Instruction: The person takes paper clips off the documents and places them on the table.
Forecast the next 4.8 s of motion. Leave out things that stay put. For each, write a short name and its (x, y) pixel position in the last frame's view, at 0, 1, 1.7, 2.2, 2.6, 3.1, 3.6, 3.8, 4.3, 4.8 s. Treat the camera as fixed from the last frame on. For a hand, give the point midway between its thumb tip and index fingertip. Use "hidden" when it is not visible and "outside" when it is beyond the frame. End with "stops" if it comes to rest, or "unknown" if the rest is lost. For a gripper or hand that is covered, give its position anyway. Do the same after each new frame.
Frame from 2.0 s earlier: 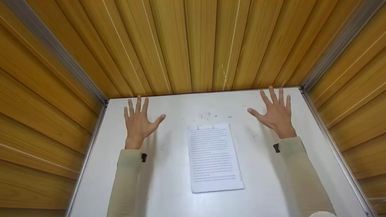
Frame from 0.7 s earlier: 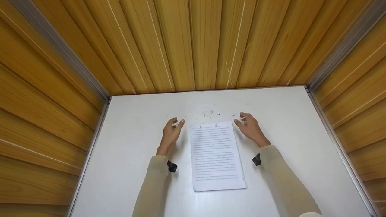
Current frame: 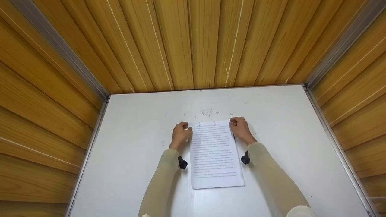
right hand: (234, 123) (234, 124) (235, 124) (235, 120) (224, 119) (217, 121) (218, 123) stops

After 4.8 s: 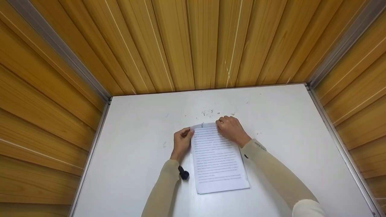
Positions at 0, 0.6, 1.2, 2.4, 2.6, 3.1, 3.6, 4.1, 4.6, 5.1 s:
red paper clip: hidden hidden (219, 122) (218, 122) (218, 122) (219, 121) (222, 117) (233, 118) (241, 124) hidden
right hand: (221, 125) (222, 124) (222, 123) (221, 123) (221, 123) (222, 121) (225, 118) (236, 119) (245, 124) (251, 132)

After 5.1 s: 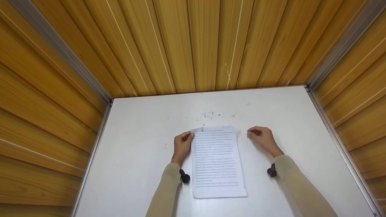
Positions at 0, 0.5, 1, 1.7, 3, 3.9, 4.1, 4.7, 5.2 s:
right hand: (251, 134) (253, 135) (253, 134) (240, 121) (204, 129) stops

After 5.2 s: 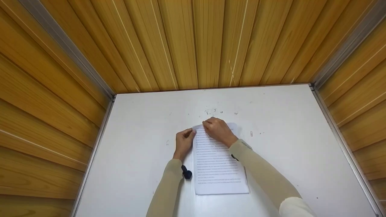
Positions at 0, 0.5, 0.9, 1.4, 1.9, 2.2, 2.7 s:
dark green paper clip: hidden (204, 124) (204, 123) (203, 122) (204, 124) (205, 122) (216, 114)
right hand: (207, 126) (207, 125) (206, 124) (205, 124) (206, 124) (207, 121) (217, 114)

